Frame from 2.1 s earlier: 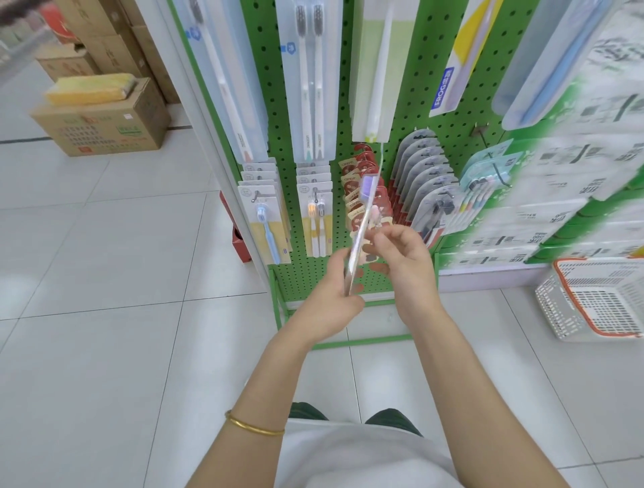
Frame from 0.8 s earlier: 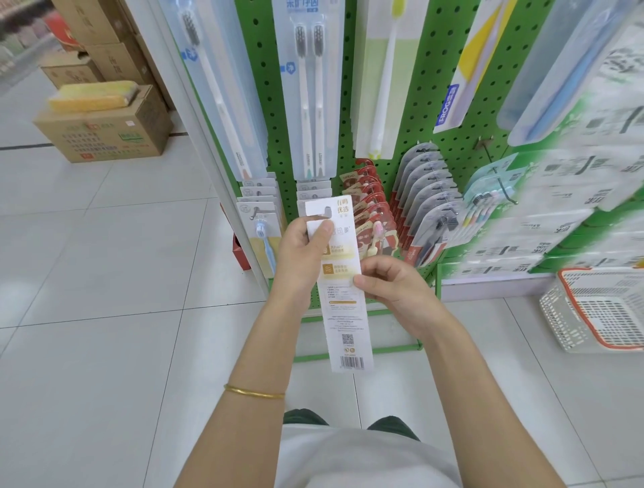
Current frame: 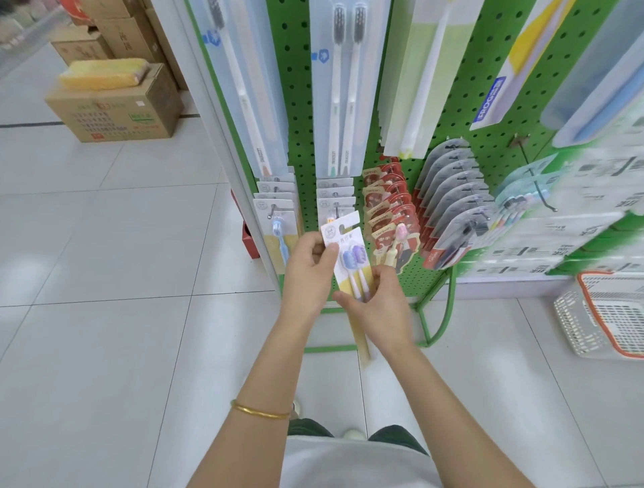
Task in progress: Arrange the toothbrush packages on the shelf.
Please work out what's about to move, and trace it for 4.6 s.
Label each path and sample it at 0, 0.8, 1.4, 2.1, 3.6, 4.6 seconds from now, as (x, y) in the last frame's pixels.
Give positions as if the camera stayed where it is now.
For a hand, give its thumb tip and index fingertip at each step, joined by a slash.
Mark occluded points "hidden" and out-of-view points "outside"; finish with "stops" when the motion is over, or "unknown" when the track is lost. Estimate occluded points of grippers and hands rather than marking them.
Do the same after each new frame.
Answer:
blue and purple toothbrush twin pack: (354, 285) (340, 254) (336, 246) stops
orange and gray toothbrush twin pack: hidden hidden hidden hidden (323, 298) (390, 303)
left hand: (331, 241)/(336, 241) (320, 243)/(324, 219) (309, 223)/(324, 190) (302, 221)/(329, 198) (300, 288)/(318, 259) (402, 270)/(387, 236)
right hand: (332, 292)/(365, 276) (323, 261)/(352, 259) (350, 259)/(364, 243) (352, 260)/(368, 235) (345, 284)/(343, 257) (407, 261)/(400, 268)

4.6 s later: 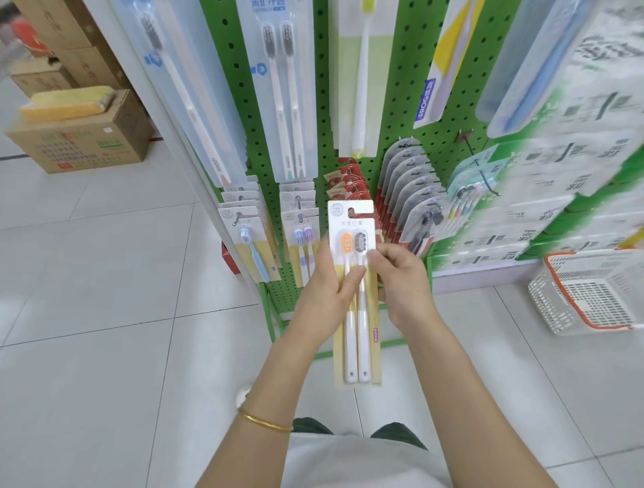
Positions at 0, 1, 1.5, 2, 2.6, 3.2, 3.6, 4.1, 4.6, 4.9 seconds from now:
orange and gray toothbrush twin pack: (356, 294) (376, 255) (350, 275) (325, 296) (321, 282) (305, 261) (297, 243) stops
left hand: (360, 261)/(345, 230) (344, 319)/(349, 267) (349, 277)/(353, 284) (314, 236)/(319, 228) (287, 236)/(276, 213) (269, 238)/(266, 215) (280, 229)/(275, 205) (267, 215)/(285, 190) (271, 219)/(289, 202) (271, 218)/(288, 200)
right hand: (366, 252)/(359, 259) (394, 235)/(395, 237) (361, 252)/(361, 242) (329, 281)/(323, 273) (314, 270)/(322, 246) (290, 265)/(319, 252) (293, 249)/(316, 239) (318, 246)/(327, 219) (324, 249)/(331, 221) (324, 253)/(332, 225)

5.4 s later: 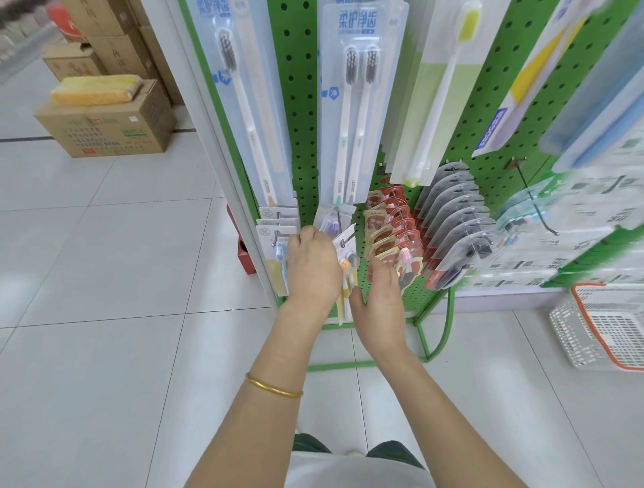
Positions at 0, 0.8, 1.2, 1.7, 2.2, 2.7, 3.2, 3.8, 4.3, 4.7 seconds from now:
blue and purple toothbrush twin pack: hidden (333, 328) (377, 337) (395, 336) (423, 306) (442, 296) (419, 293) (382, 325) (370, 338) (367, 342)
left hand: (313, 257)/(320, 240) (312, 308)/(323, 282) (335, 276)/(343, 259) (387, 267)/(345, 229) (419, 360)/(409, 280) (407, 384)/(411, 293) (401, 345)/(405, 334) (377, 274)/(374, 263) (362, 276)/(368, 265) (350, 275)/(350, 255)
right hand: (360, 288)/(370, 256) (359, 303)/(358, 279) (381, 306)/(373, 305) (393, 281)/(391, 293) (443, 258)/(437, 271) (463, 260)/(451, 258) (432, 280)/(433, 269) (389, 306)/(391, 300) (377, 341)/(362, 314) (359, 346)/(346, 311)

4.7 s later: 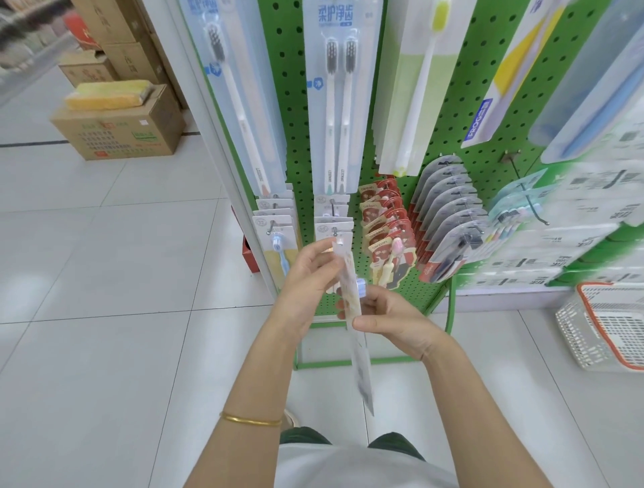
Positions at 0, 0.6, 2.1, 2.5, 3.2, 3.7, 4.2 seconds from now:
blue and purple toothbrush twin pack: (355, 322) (343, 282) (333, 262) stops
left hand: (340, 259)/(340, 241) (316, 261)/(318, 244) (307, 231)/(321, 203) (308, 218)/(320, 208) (311, 224)/(318, 214) (304, 233)/(310, 217) (310, 246)/(310, 230)
right hand: (346, 324)/(338, 295) (315, 278)/(352, 260) (354, 258)/(361, 225) (355, 255)/(365, 223) (349, 261)/(363, 232) (345, 265)/(359, 234) (342, 267)/(357, 235)

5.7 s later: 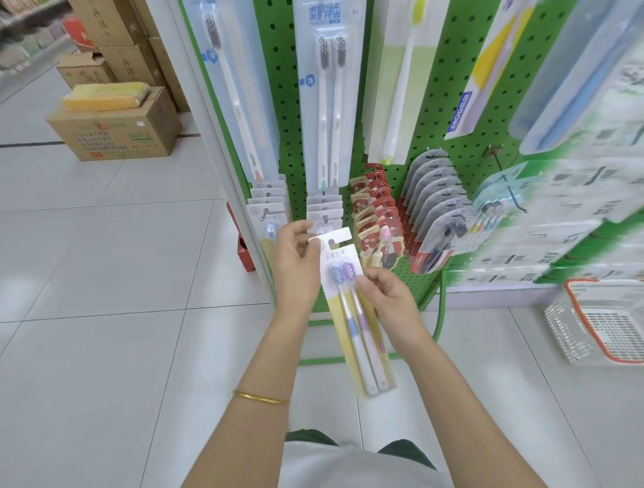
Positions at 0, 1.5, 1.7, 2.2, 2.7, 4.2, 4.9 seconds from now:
blue and purple toothbrush twin pack: (355, 312) (406, 264) (398, 260) (375, 288) (353, 301) (325, 261) (323, 241)
left hand: (313, 237)/(313, 220) (394, 334)/(389, 264) (380, 314)/(390, 281) (375, 255)/(371, 246) (350, 242)/(350, 232) (299, 233)/(302, 212) (291, 223)/(296, 203)
right hand: (355, 278)/(351, 279) (428, 233)/(427, 232) (411, 249)/(424, 245) (386, 269)/(386, 263) (357, 280)/(340, 282) (306, 258)/(332, 254) (313, 241)/(336, 235)

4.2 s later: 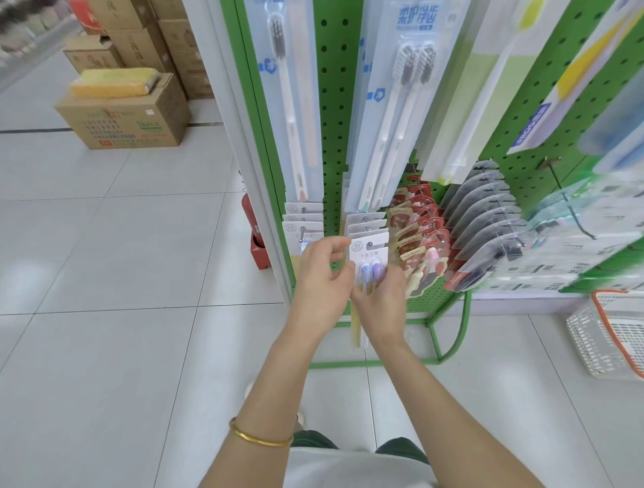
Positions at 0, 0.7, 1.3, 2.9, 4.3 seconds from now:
blue and purple toothbrush twin pack: (368, 287) (365, 263) stops
left hand: (345, 260)/(350, 236) (338, 250)/(343, 226) (342, 242)/(341, 233) (366, 268)/(362, 253) (328, 224)/(337, 202)
right hand: (345, 281)/(373, 276) (351, 261)/(375, 254) (376, 278)/(392, 244) (393, 181)/(398, 193) (380, 179)/(390, 179)

